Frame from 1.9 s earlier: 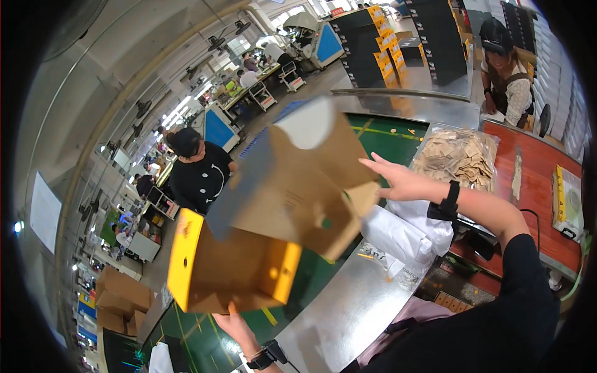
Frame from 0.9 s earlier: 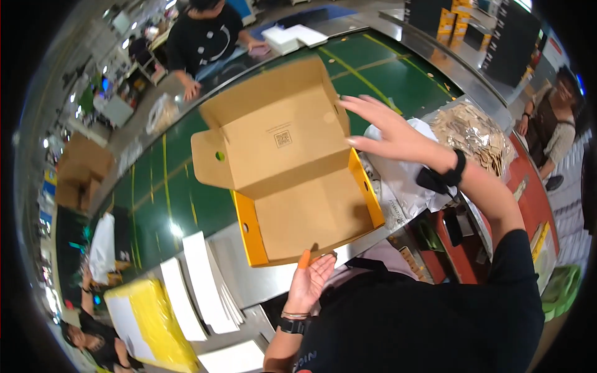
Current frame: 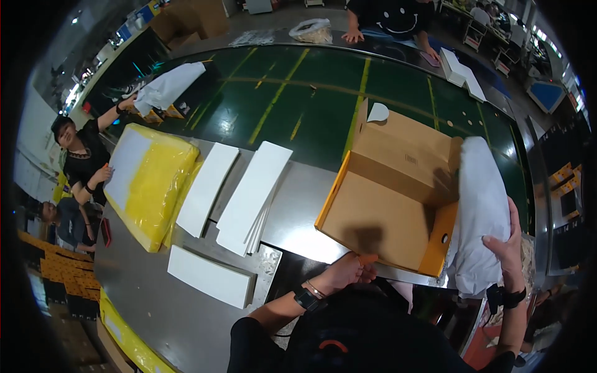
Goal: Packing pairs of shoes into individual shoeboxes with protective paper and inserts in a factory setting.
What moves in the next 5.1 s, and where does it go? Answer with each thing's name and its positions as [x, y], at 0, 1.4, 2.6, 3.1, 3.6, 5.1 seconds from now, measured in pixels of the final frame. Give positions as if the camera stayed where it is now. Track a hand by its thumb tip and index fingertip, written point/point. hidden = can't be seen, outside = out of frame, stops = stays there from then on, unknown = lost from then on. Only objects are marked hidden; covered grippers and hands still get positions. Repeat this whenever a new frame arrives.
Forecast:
shoe wrapped in white paper: [480, 214] [378, 233] [398, 247] [398, 247] [386, 251] [409, 258]
shoe wrapped in white paper: [484, 269] [484, 269] [479, 255] [488, 239] [447, 180] [416, 212]
white cardboard insert: [207, 188] [205, 184] [387, 210] [371, 217] stops
left hand: [374, 256]/[376, 261] [199, 207]/[196, 212] [366, 225]/[360, 220] [413, 236]/[419, 194] [389, 212]/[413, 148] [364, 227]/[370, 190]
right hand: [487, 239]/[501, 200] [404, 273]/[398, 244] [469, 264]/[493, 250] [492, 252]/[497, 231] [395, 242]/[399, 209] [484, 284]/[492, 275]

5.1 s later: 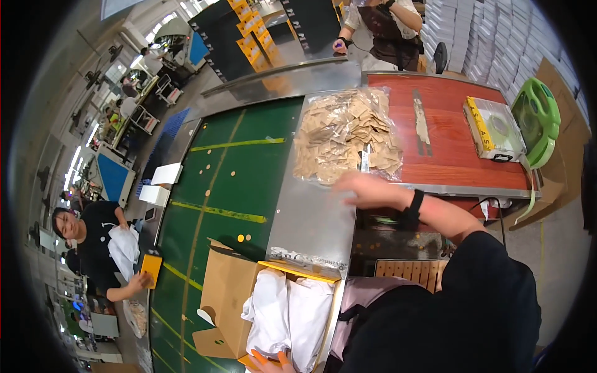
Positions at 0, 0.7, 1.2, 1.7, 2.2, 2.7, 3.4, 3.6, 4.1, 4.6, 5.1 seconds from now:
black and orange shoebox: [266, 312] [268, 313] [268, 314] [275, 291] [262, 309] [306, 313] [301, 319] [299, 317] [267, 313] stops
small brown desiccant packet: hidden [378, 158] [269, 254] [268, 346] [268, 346] hidden hidden hidden hidden hidden hidden
left hand: [286, 353]/[254, 350] [287, 361]/[271, 361] [290, 358]/[261, 361] [284, 347]/[259, 357] [243, 361]/outside [303, 371]/outside [310, 352]/[282, 347] outside/[291, 362] [265, 370]/[261, 365] [238, 354]/[248, 369] [244, 372]/outside
right hand: [345, 203]/[335, 193] [380, 166]/[378, 158] [286, 243]/[278, 234] [260, 219]/[263, 224] [232, 219]/[227, 216] [313, 244]/[297, 237] [317, 292]/[285, 278] [317, 281]/[302, 267] [271, 236]/[250, 229] [265, 257]/[252, 249] [267, 253]/[252, 245]

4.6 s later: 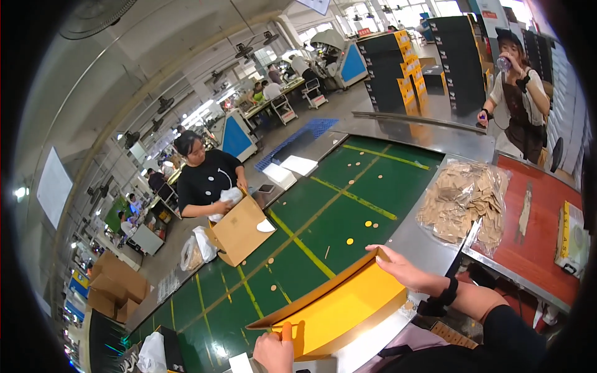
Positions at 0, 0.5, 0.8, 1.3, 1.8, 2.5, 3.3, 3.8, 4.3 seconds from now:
black and orange shoebox: [338, 308] [337, 306] [336, 312] [341, 310] [337, 313] [334, 311] [334, 325] [341, 319] [342, 310]
left hand: [286, 325]/[279, 342] [278, 341]/[279, 354] [279, 344]/[269, 342] [299, 358]/[296, 351] [240, 334]/[239, 320] [282, 331]/[265, 317] [285, 347]/[271, 333] [281, 317]/[269, 295] [322, 339]/[309, 315]
right hand: [375, 259]/[365, 249] [378, 257]/[368, 246] [382, 260]/[372, 248] [400, 295]/[397, 292] [377, 277]/[369, 262] [366, 299]/[360, 279] [377, 314]/[368, 289] [352, 299]/[329, 275] [361, 315]/[341, 288]

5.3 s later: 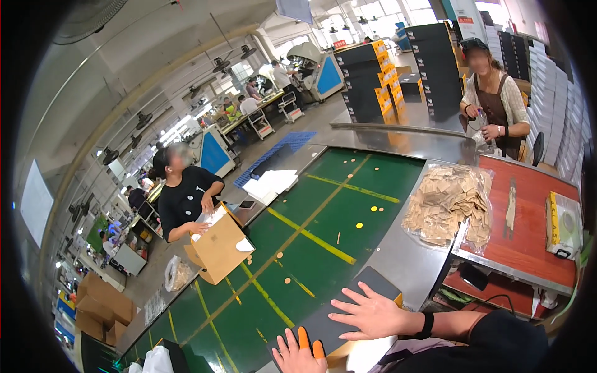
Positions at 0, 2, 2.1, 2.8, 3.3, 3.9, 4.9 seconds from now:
black and orange shoebox: [340, 322] [406, 125] [406, 130] [428, 128] stops
left hand: [318, 342]/[301, 328] [306, 368]/[312, 360] [309, 367]/[314, 360] outside [330, 367]/[311, 366] stops
right hand: [344, 337]/[333, 314] [413, 166]/[414, 151] [410, 191]/[408, 173] [382, 325]/[379, 308] [400, 307]/[393, 291] [404, 300]/[397, 286] [400, 306]/[394, 291]

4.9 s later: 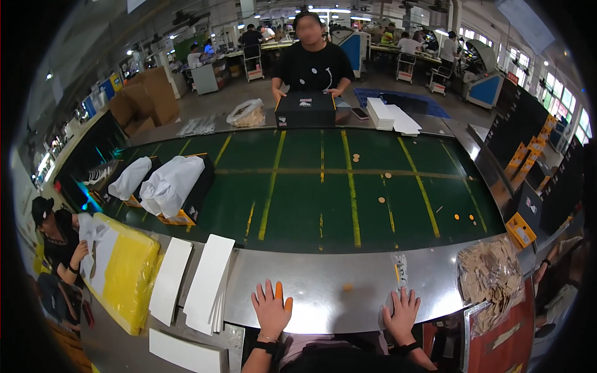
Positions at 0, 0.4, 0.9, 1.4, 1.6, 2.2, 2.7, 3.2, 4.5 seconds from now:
black and orange shoebox: [189, 194] [189, 194] [189, 194] [189, 194] [189, 194] [193, 195] [190, 192] [215, 194] [315, 265]
shoe wrapped in white paper: [161, 184] [161, 184] [161, 184] [161, 184] [161, 184] [166, 182] [165, 181] [189, 175] [299, 254]
shoe wrapped in white paper: [181, 188] [181, 188] [181, 188] [181, 188] [181, 188] [183, 192] [183, 191] [211, 181] [332, 285]
left hand: [290, 300]/[278, 285] [289, 300]/[277, 285] [287, 302]/[276, 285] [240, 264]/[240, 254] [184, 227]/[181, 218] [148, 215]/[169, 221] [150, 211]/[165, 211] [182, 195]/[197, 190] [242, 245]/[248, 239]

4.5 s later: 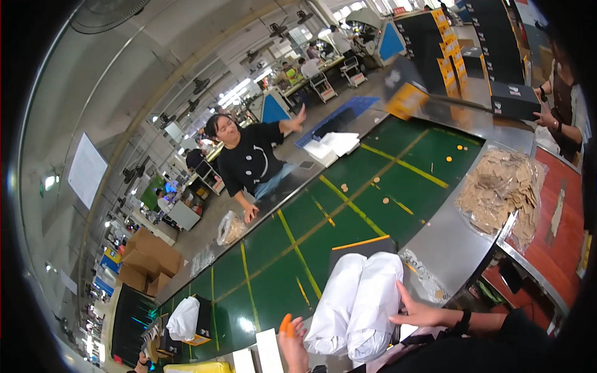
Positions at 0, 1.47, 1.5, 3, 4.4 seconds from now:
black and orange shoebox: [364, 266] [364, 266] [364, 266] [362, 284] [360, 243]
shoe wrapped in white paper: [334, 303] [434, 263] stops
shoe wrapped in white paper: [375, 306] [454, 240] [454, 240] hidden [439, 280]
left hand: [288, 324]/[291, 317] [384, 314]/[381, 298] [365, 312]/[360, 299] [350, 286]/[328, 265] [361, 316]/[373, 312]
right hand: [391, 320]/[400, 284] [471, 264]/[470, 237] [471, 270]/[470, 240] [417, 281]/[409, 255] [370, 241]/[371, 166]

